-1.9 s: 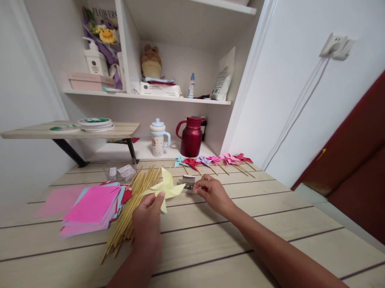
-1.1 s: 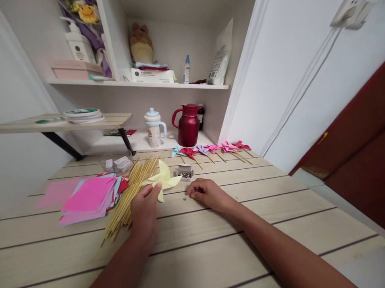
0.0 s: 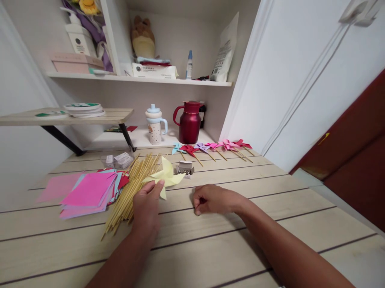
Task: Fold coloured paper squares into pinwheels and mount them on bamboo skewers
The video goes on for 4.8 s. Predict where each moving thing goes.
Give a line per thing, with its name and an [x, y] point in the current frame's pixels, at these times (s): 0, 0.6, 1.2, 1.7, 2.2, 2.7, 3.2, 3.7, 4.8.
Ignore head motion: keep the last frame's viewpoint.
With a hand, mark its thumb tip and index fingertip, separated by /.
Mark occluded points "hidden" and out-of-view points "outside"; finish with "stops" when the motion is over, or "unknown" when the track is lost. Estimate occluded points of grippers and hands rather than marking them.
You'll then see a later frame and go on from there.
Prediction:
yellow paper pinwheel: [165, 177] [167, 177] [166, 176] [167, 178] [168, 177] [168, 178] [173, 178] [178, 178] [176, 179]
small metal thumbtack: [185, 195] [185, 195] [185, 195] [199, 213] [197, 205] [194, 197] [192, 188] [189, 186] [189, 180]
left hand: [165, 180]/[163, 181] [168, 181]/[164, 182] [166, 181]/[164, 182] [168, 182]/[164, 183] [168, 183]/[165, 183] [167, 182]/[165, 182] [169, 181]/[168, 185] [174, 183]/[174, 188] [173, 184]/[172, 191]
right hand: [199, 215]/[201, 213] [195, 215]/[199, 209] [196, 206]/[196, 208] [202, 218]/[199, 213] [201, 220]/[199, 215] [201, 214]/[198, 214] [192, 187]/[194, 190] [188, 183]/[189, 185] [188, 178]/[192, 181]

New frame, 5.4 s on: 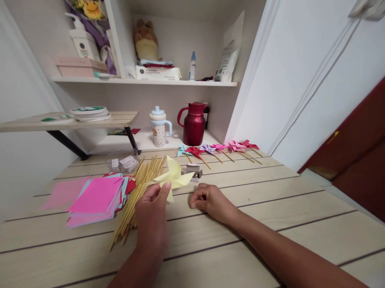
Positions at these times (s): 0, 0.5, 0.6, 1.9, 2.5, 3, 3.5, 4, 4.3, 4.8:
yellow paper pinwheel: [173, 178] [174, 179] [174, 179] [174, 180] [185, 181] [192, 181] [184, 181] [191, 181] stops
left hand: [171, 183]/[170, 183] [172, 183]/[171, 184] [172, 183]/[171, 184] [175, 186]/[173, 189] [178, 186]/[177, 191] [185, 190]/[185, 193] [181, 186]/[180, 190] [187, 189]/[186, 195] [188, 191]/[189, 193] [189, 191]/[190, 192]
right hand: [194, 206]/[190, 208] [196, 209]/[191, 209] [196, 209]/[192, 209] [197, 205]/[195, 207] [197, 189]/[196, 193] [197, 191]/[195, 194] [200, 187]/[198, 191] [194, 190]/[196, 195] stops

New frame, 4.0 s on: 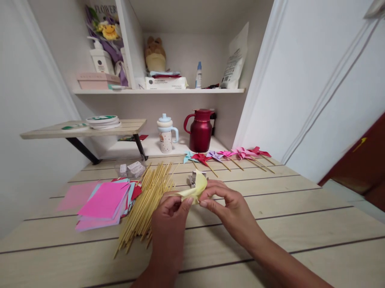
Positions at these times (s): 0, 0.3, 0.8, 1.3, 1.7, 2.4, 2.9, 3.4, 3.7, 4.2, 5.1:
yellow paper pinwheel: [196, 190] [197, 191] [197, 191] [195, 191] [199, 192] [204, 194] stops
left hand: [192, 197]/[191, 204] [193, 199]/[194, 202] [194, 200]/[195, 201] [194, 201]/[195, 204] [193, 200]/[194, 204] [194, 200]/[196, 200] [195, 200]/[196, 199] [196, 202]/[196, 199] [196, 202]/[198, 200] [198, 199]/[200, 200] [196, 201]/[197, 204]
right hand: [200, 200]/[201, 204] [201, 200]/[202, 205] [201, 199]/[202, 204] [200, 199]/[202, 202] [200, 199]/[209, 198] [196, 203]/[196, 191] [200, 202]/[200, 196] stops

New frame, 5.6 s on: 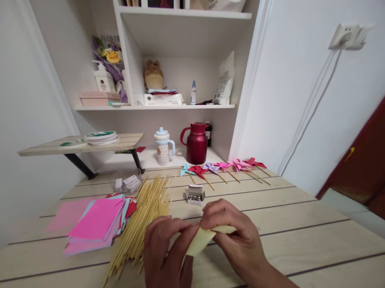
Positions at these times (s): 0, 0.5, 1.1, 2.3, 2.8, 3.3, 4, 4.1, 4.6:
yellow paper pinwheel: [203, 236] [207, 242] [208, 245] [205, 219] [202, 243] [203, 244] [202, 228] [203, 225] [210, 219]
left hand: [181, 242]/[196, 230] [184, 245]/[195, 232] [179, 251]/[200, 235] [192, 225]/[198, 224] [184, 237]/[197, 229] [187, 240]/[198, 232] [187, 228]/[196, 222] [191, 227]/[195, 216] [132, 198]/[135, 188]
right hand: [206, 227]/[204, 229] [212, 232]/[209, 239] [212, 228]/[207, 235] [202, 220]/[206, 219] [207, 230]/[205, 233] [209, 227]/[207, 232] [203, 221]/[204, 225] [205, 220]/[205, 223] [210, 213]/[210, 217]

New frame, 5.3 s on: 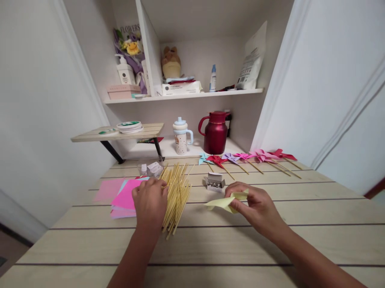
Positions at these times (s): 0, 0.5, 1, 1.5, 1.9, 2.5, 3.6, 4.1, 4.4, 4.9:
yellow paper pinwheel: [226, 202] [224, 204] [222, 205] [222, 205] [222, 205] [221, 204] [221, 202] [226, 197] [230, 196] [235, 199]
bamboo skewer: hidden hidden hidden [162, 197] [162, 197] [162, 197] [166, 195] [181, 187] [201, 203] [210, 210]
left hand: [164, 186]/[167, 187] [168, 192]/[166, 194] [167, 195]/[165, 195] [164, 192]/[166, 196] [163, 191]/[165, 195] [166, 191]/[167, 195] [164, 188]/[169, 190] [183, 181]/[189, 184] [204, 190]/[209, 196] [212, 196]/[217, 200]
right hand: [228, 198]/[227, 200] [227, 199]/[226, 201] [227, 199]/[226, 202] [225, 200]/[225, 202] [224, 200]/[223, 202] [223, 199]/[222, 202] [222, 199]/[222, 202] [224, 196]/[226, 197] [227, 195]/[230, 195] [233, 197]/[235, 197]

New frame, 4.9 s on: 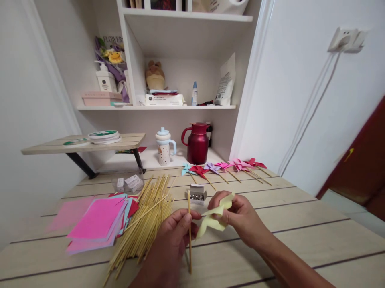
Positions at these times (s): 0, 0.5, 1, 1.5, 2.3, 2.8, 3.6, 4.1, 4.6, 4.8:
yellow paper pinwheel: [215, 215] [219, 223] [221, 216] [227, 197] [238, 190] [237, 191] [232, 200] [223, 209] [220, 213] [219, 224]
bamboo skewer: [190, 230] [191, 234] [182, 217] [180, 208] [190, 249] [190, 250] [179, 237] [180, 213] stops
left hand: [193, 213]/[197, 217] [192, 214]/[199, 222] [179, 207]/[182, 206] [181, 206]/[185, 208] [176, 219]/[185, 218] [189, 239]/[184, 230] [181, 232]/[187, 239] [184, 209]/[183, 213] [186, 210]/[186, 206] [187, 210]/[187, 208]
right hand: [213, 213]/[215, 212] [215, 221]/[217, 219] [219, 212]/[221, 210] [227, 194]/[227, 188] [237, 189]/[235, 182] [237, 189]/[235, 182] [231, 198]/[228, 190] [222, 206]/[222, 198] [217, 213]/[218, 207] [217, 221]/[219, 217]

